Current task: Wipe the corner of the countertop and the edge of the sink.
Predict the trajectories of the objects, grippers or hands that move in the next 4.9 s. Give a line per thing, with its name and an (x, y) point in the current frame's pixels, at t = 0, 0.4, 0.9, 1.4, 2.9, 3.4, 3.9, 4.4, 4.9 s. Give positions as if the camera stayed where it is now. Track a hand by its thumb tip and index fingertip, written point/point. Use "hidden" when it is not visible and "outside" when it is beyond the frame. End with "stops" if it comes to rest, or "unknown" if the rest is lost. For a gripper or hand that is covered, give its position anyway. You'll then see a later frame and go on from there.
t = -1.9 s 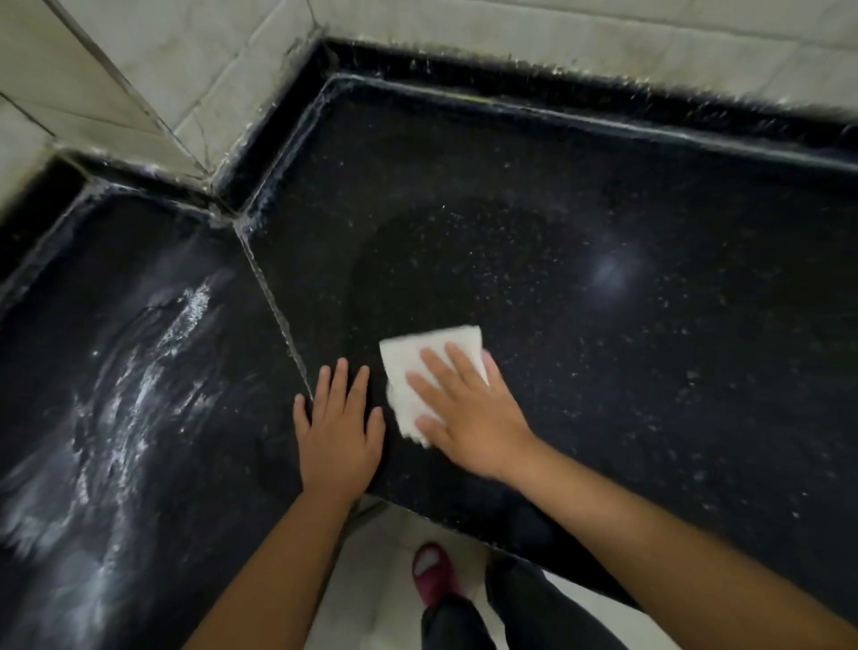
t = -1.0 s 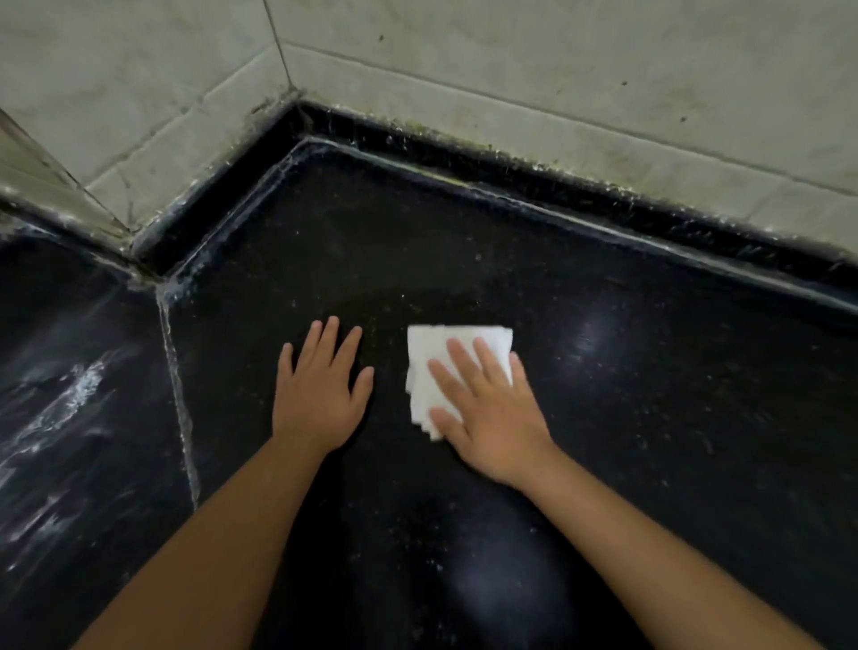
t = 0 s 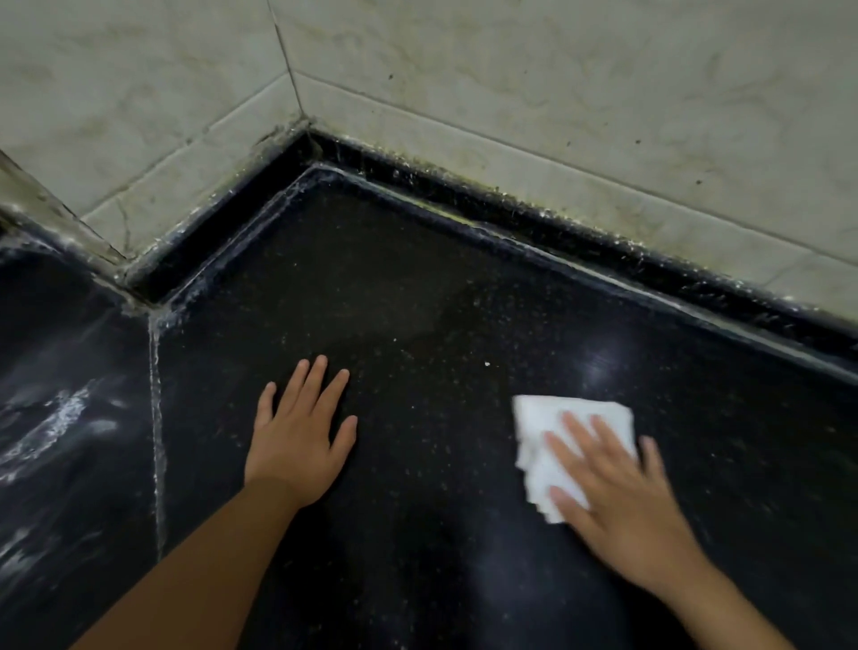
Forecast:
white folded cloth: (572, 452) (588, 308) (542, 431) (563, 311) outside outside outside outside (465, 353)
left hand: (349, 417)/(338, 354) (355, 411)/(341, 366) (351, 415)/(340, 356) (354, 414)/(337, 357) (328, 594)/(335, 517) outside/(378, 573) outside/(380, 577) outside/(366, 563) (215, 436)/(214, 391)
right hand: (550, 479)/(544, 446) (545, 310)/(577, 286) (502, 454)/(513, 428) (522, 321)/(546, 290) outside outside outside outside (427, 370)/(441, 326)

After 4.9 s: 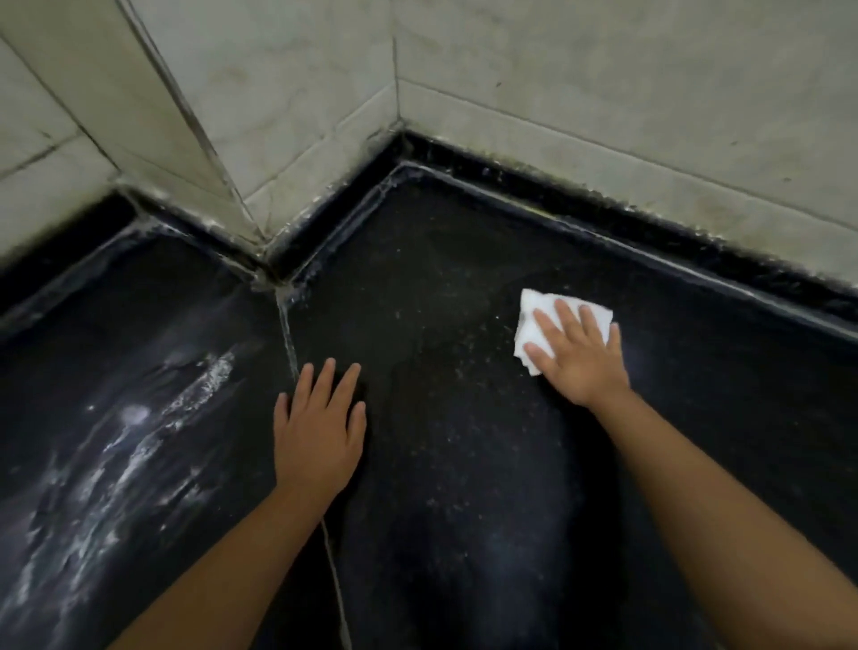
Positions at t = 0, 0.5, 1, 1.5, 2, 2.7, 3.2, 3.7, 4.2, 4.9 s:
white folded cloth: (560, 328) (437, 339) (454, 270) (524, 241) (440, 300) (376, 233) (476, 224) (371, 342) (459, 318) (474, 468)
left hand: (358, 392)/(349, 355) (347, 386)/(335, 361) (345, 392)/(335, 375) (343, 391)/(331, 371) (344, 391)/(332, 371) (344, 390)/(332, 369) (342, 391)/(332, 367) (337, 382)/(322, 365) (329, 381)/(319, 354) (222, 591)/(232, 555)
right hand: (528, 343)/(535, 305) (414, 350)/(415, 336) (428, 285)/(439, 254) (492, 255)/(503, 228) (427, 323)/(416, 291) (356, 252)/(350, 226) (456, 241)/(458, 215) (355, 370)/(342, 341) (432, 340)/(432, 304) (444, 491)/(444, 439)

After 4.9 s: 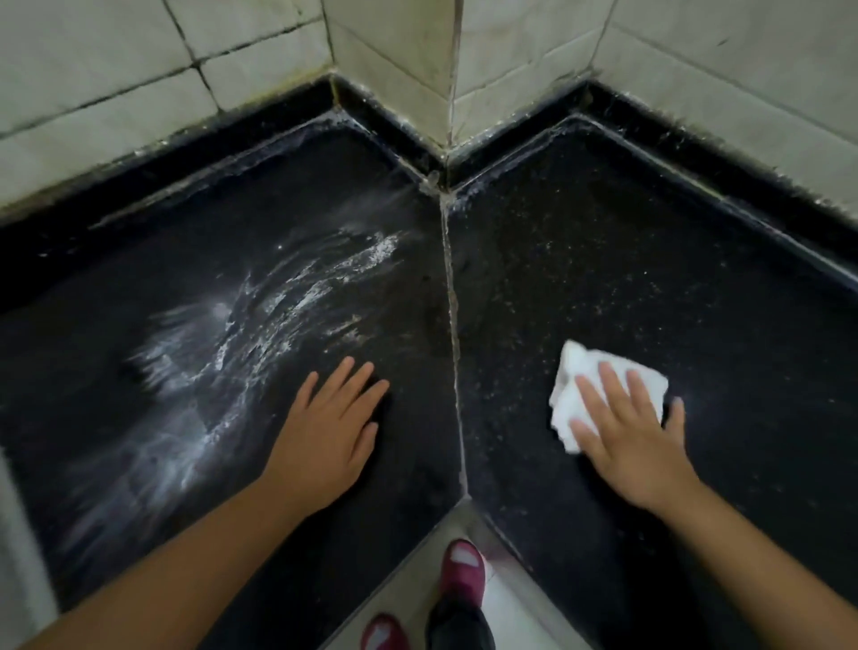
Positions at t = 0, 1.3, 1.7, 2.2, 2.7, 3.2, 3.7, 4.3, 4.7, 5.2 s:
white folded cloth: (605, 394) (533, 419) (462, 255) (570, 239) (492, 298) (380, 328) (436, 242) (420, 287) (453, 385) (649, 424)
left hand: (375, 413)/(373, 397) (347, 466)/(344, 437) (318, 358)/(305, 316) (327, 356)/(306, 332) (325, 358)/(305, 340) (326, 365)/(306, 348) (327, 356)/(303, 334) (327, 354)/(304, 333) (328, 355)/(304, 331) (323, 356)/(303, 319)
right hand: (574, 403)/(575, 365) (497, 441)/(513, 395) (432, 270)/(444, 238) (543, 253)/(556, 228) (462, 313)/(469, 307) (363, 349)/(355, 333) (408, 263)/(411, 233) (398, 307)/(396, 275) (435, 405)/(436, 384) (602, 434)/(625, 410)

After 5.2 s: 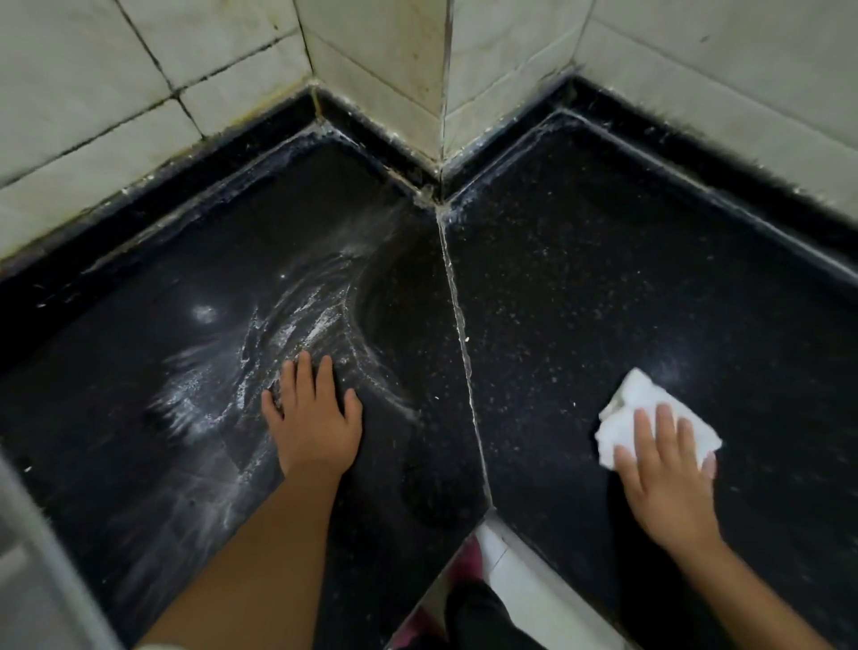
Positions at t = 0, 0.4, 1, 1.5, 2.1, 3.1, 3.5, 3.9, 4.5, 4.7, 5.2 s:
white folded cloth: (654, 423) (435, 366) (529, 377) (486, 496) (437, 424) (676, 637) outside (762, 613) outside outside (588, 519)
left hand: (343, 383)/(317, 348) (344, 383)/(317, 349) (344, 382)/(317, 345) (344, 384)/(317, 347) (340, 380)/(314, 346) (399, 443)/(398, 398) (507, 545)/(521, 493) (559, 554)/(548, 480) (512, 584)/(501, 542) (555, 594)/(537, 549) (419, 549)/(416, 491)
right hand: (613, 439)/(629, 408) (413, 392)/(418, 360) (501, 406)/(515, 348) (478, 514)/(474, 482) (422, 448)/(424, 428) outside/(646, 614) outside (726, 633)/(711, 604) outside outside (574, 537)/(566, 478)

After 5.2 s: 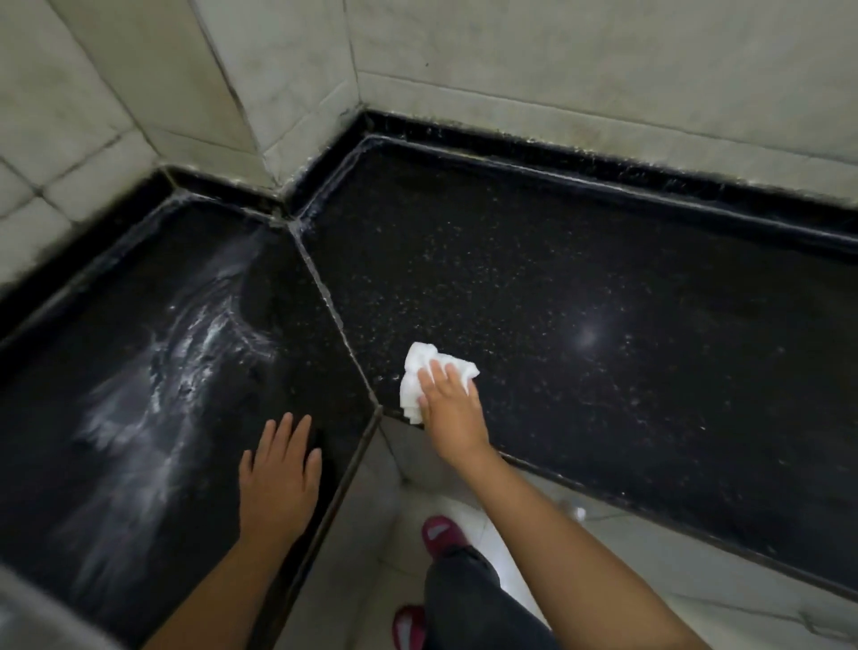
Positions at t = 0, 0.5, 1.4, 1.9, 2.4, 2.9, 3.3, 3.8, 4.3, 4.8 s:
white folded cloth: (434, 379) (380, 502) (300, 398) (230, 335) (306, 314) (186, 374) (299, 261) (152, 385) (213, 244) (273, 277)
left hand: (313, 443)/(303, 410) (233, 497)/(217, 467) (156, 535)/(148, 499) (138, 546)/(146, 554) (91, 453)/(61, 439) (85, 435)/(70, 429) (97, 436)/(86, 440) (84, 433)/(65, 431) (94, 438)/(71, 431) (89, 433)/(73, 433)
right hand: (417, 386)/(419, 365) (372, 515)/(362, 488) (268, 418)/(306, 409) (209, 358)/(205, 335) (287, 328)/(296, 320) (166, 382)/(183, 389) (278, 279)/(286, 263) (140, 396)/(154, 400) (195, 261)/(195, 242) (251, 295)/(268, 285)

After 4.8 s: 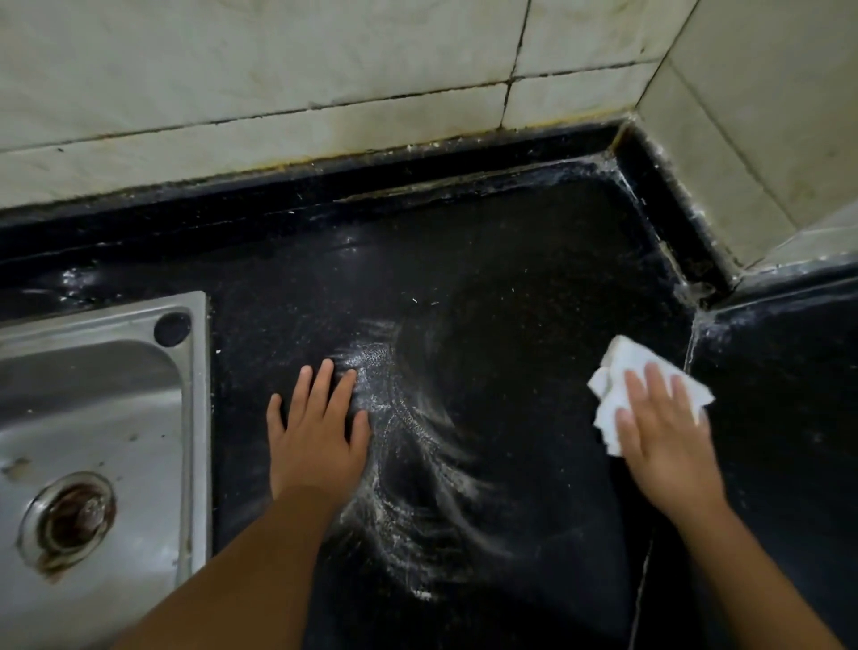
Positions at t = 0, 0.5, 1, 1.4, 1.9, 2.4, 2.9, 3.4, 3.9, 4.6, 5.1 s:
white folded cloth: (646, 394) (548, 209) (573, 400) (466, 251) (563, 253) (585, 309) (494, 386) (465, 228) (545, 299) (614, 306) (438, 444)
left hand: (360, 411)/(347, 361) (358, 409)/(347, 363) (358, 409)/(345, 361) (358, 406)/(347, 374) (358, 405)/(348, 357) (359, 406)/(349, 382) (357, 407)/(347, 359) (358, 408)/(351, 382) (361, 408)/(352, 384) (356, 409)/(344, 357) (365, 404)/(348, 359)
right hand: (610, 403)/(616, 376) (523, 217)/(533, 191) (545, 409)/(546, 391) (444, 259)/(449, 231) (533, 263)/(545, 233) (554, 314)/(565, 292) (473, 394)/(474, 379) (440, 241)/(446, 210) (518, 306)/(525, 278) (581, 311)/(596, 288) (431, 452)/(424, 428)

